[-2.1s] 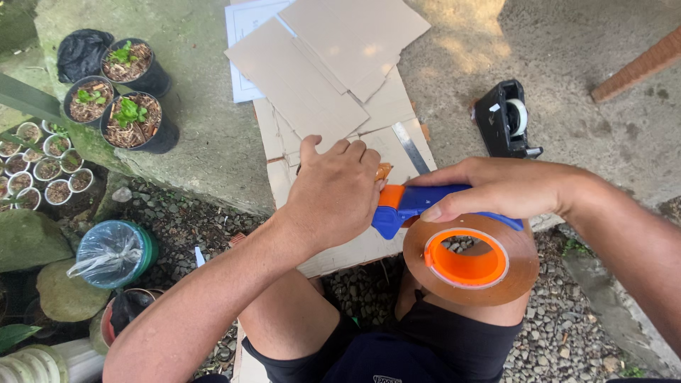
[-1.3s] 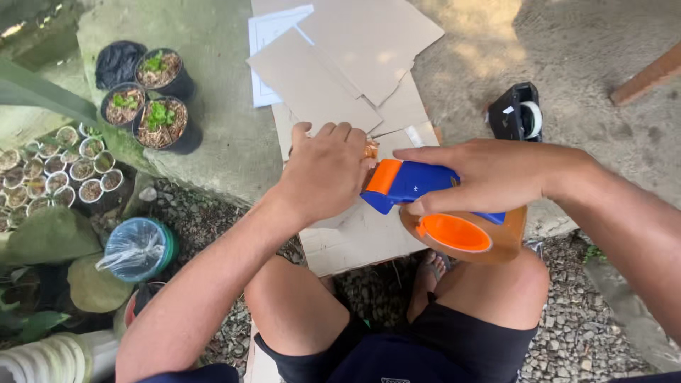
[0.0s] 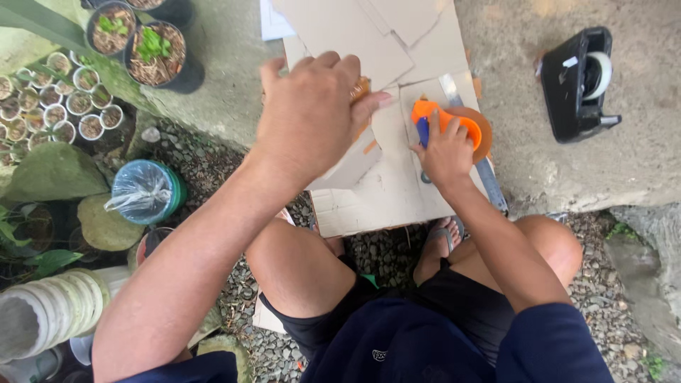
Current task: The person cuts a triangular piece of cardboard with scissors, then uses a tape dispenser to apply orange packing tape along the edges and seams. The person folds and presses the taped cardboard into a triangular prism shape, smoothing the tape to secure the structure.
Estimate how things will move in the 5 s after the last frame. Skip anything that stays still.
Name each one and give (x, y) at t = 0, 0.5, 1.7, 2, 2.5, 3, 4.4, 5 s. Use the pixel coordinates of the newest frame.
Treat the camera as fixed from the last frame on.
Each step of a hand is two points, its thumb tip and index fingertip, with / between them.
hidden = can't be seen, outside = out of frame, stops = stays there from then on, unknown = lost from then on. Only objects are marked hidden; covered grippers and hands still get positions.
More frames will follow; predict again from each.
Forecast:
blue and orange packing tape dispenser: (451, 131) (453, 126) (453, 126) (453, 126) (453, 126) (453, 126) (450, 123) (543, 90)
taped triangular cardboard prism: (349, 147) (342, 147) (339, 116) (298, 112) (288, 174) (300, 178) (347, 175) (370, 215)
left hand: (389, 97)/(346, 90) (379, 76)/(335, 6) (362, 194)/(305, 80) (275, 134)/(230, 68) (148, 152)/(175, 114) (173, 153)/(204, 119) (383, 241)/(297, 160) (413, 268)/(306, 217)
right hand: (410, 143)/(434, 105) (347, 95)/(350, 71) (372, 97)/(367, 68) (400, 97)/(398, 57) (455, 216)/(420, 158) (402, 230)/(424, 151) (431, 142)/(453, 125) (526, 140)/(552, 100)

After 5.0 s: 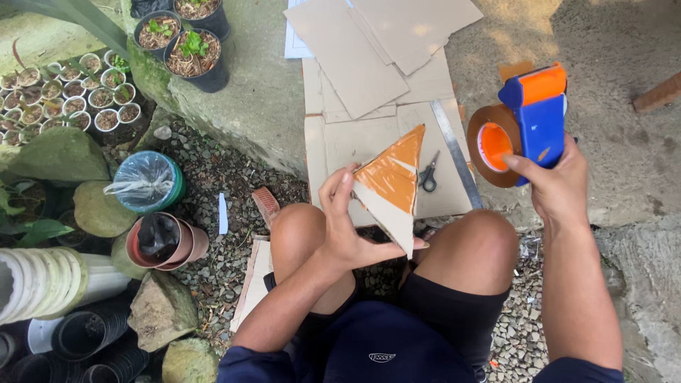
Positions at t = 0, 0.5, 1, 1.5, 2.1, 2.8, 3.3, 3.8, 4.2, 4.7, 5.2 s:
blue and orange packing tape dispenser: (521, 126) (514, 174) (499, 157) (497, 162) (494, 170) (518, 172) (516, 191) (488, 230) (541, 252) (560, 312) outside
taped triangular cardboard prism: (392, 189) (384, 148) (375, 115) (364, 121) (344, 104) (352, 119) (399, 165) (389, 213) (411, 315) (423, 312) (449, 307)
left hand: (421, 247)/(346, 177) (419, 207)/(362, 127) (411, 227)/(353, 124) (395, 241)/(333, 121) (353, 166)/(344, 96) (394, 218)/(335, 101) (413, 215)/(364, 141) (439, 253)/(328, 215) (433, 336)/(345, 273) (439, 356)/(376, 311) (418, 348)/(421, 285)
right hand: (510, 161)/(528, 132) (529, 232)/(537, 166) (513, 207)/(513, 150) (514, 211)/(512, 152) (518, 218)/(510, 151) (537, 227)/(534, 161) (525, 244)/(533, 181) (502, 285)/(502, 225) (551, 307)/(566, 243) (568, 375)/(581, 313) outside/(583, 368)

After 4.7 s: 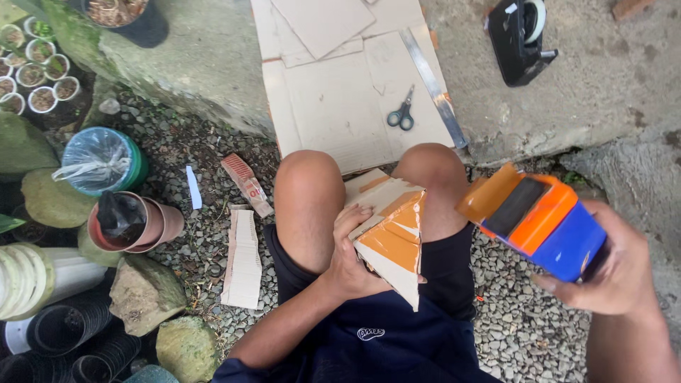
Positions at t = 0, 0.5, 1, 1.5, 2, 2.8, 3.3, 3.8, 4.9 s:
blue and orange packing tape dispenser: (537, 221) (530, 291) (521, 291) (500, 289) (496, 287) (499, 291) (511, 291) (544, 294) (512, 286)
taped triangular cardboard prism: (387, 229) (404, 203) (404, 203) (404, 203) (398, 215) (410, 216) (422, 223) (429, 225) (418, 243)
left hand: (418, 284)/(342, 241) (388, 271)/(387, 205) (452, 254)/(439, 247) (400, 214)/(392, 211) (403, 217)/(393, 217) (445, 230)/(464, 199) (453, 234)/(448, 231) (450, 232)/(443, 228) (436, 277)/(441, 273)
right hand: (547, 282)/(558, 219) (551, 338)/(561, 270) (542, 337)/(554, 268) (519, 343)/(529, 270) (510, 341)/(518, 273) (511, 339)/(516, 266) (525, 349)/(521, 258) (553, 340)/(545, 263) (539, 325)/(524, 293)

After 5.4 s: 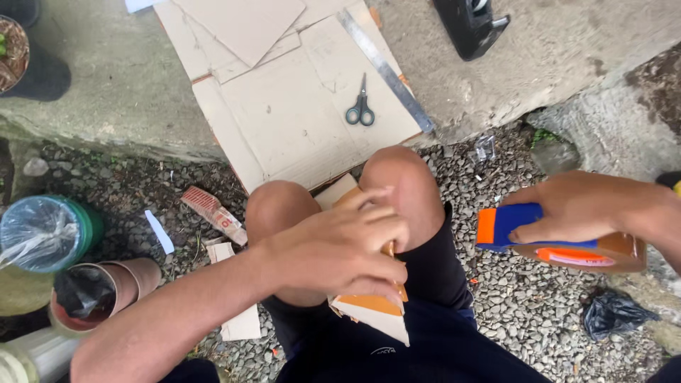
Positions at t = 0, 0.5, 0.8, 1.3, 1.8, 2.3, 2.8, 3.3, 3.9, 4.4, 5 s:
blue and orange packing tape dispenser: (553, 236) (550, 246) (545, 253) (521, 241) (487, 223) (489, 231) (491, 234) (495, 238) (507, 281) (466, 324) (457, 326)
taped triangular cardboard prism: (365, 266) (352, 246) (350, 244) (356, 233) (361, 250) (359, 255) (358, 259) (360, 249) (355, 228) stops
left hand: (393, 308)/(390, 286) (377, 313)/(383, 274) (379, 314)/(387, 276) (400, 326)/(441, 322) (388, 239)/(394, 207) (389, 208)/(373, 216) (393, 204)/(404, 228) (415, 193)/(376, 214) (333, 168)/(347, 153) (385, 335)/(373, 281) (351, 311)/(324, 288)
right hand: (518, 239)/(508, 208) (527, 244)/(520, 214) (525, 256)/(519, 225) (524, 276)/(514, 216) (504, 266)/(496, 201) (509, 271)/(500, 208) (510, 275)/(503, 211) (510, 279)/(504, 215) (513, 327)/(519, 246) (480, 363)/(465, 283) (480, 369)/(460, 286)

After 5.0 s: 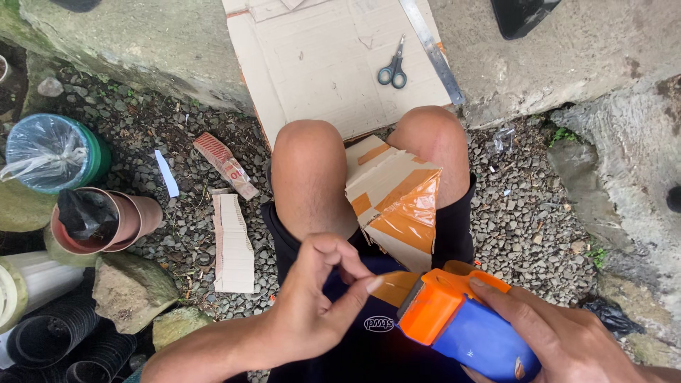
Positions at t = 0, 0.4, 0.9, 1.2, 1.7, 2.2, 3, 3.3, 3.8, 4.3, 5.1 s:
blue and orange packing tape dispenser: (468, 319) (463, 302) (460, 299) (460, 299) (458, 300) (459, 302) (457, 306) (456, 304) (461, 312) (506, 340) (492, 309)
taped triangular cardboard prism: (394, 200) (394, 200) (394, 200) (394, 200) (394, 199) (389, 200) (389, 204) (386, 205) (400, 214) (400, 223) (414, 236)
left hand: (372, 284)/(351, 256) (359, 242)/(339, 214) (356, 235)/(340, 211) (355, 236)/(338, 211) (356, 238)/(349, 195) (370, 298)/(381, 256) (361, 293)/(369, 235) (351, 259)/(347, 187) (388, 265)/(447, 194) (390, 261)/(438, 203) (399, 274)/(457, 184)
right hand: (485, 364)/(479, 281) (475, 361)/(468, 262) (467, 357)/(477, 260) (468, 358)/(475, 261) (461, 358)/(470, 268) (463, 358)/(467, 272) (462, 363)/(460, 273) (466, 362)/(462, 271) (473, 367)/(468, 280) outside/(502, 301) (517, 361)/(503, 294)

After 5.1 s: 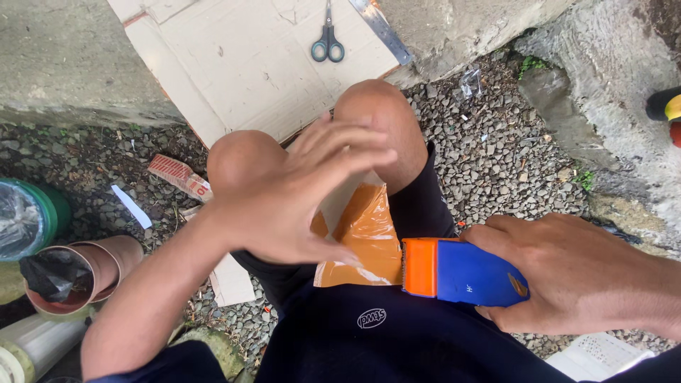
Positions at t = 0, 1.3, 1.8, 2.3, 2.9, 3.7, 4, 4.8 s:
blue and orange packing tape dispenser: (465, 270) (487, 275) (494, 261) (503, 260) (507, 267) (510, 265) (483, 261) (488, 298)
taped triangular cardboard prism: (356, 223) (342, 191) (334, 190) stops
left hand: (353, 266)/(386, 157) (358, 325)/(412, 253) (351, 321)/(400, 251) (348, 300)/(394, 248) (364, 281)/(403, 250) (347, 299)/(403, 249) (355, 269)/(403, 245) (350, 265)/(396, 255)
right hand: (497, 318)/(474, 252) (513, 320)/(462, 234) (479, 289)/(428, 256) (475, 283)/(433, 255) (478, 288)/(439, 257) (472, 278)/(454, 268) (494, 288)/(454, 236) (489, 337)/(465, 251)

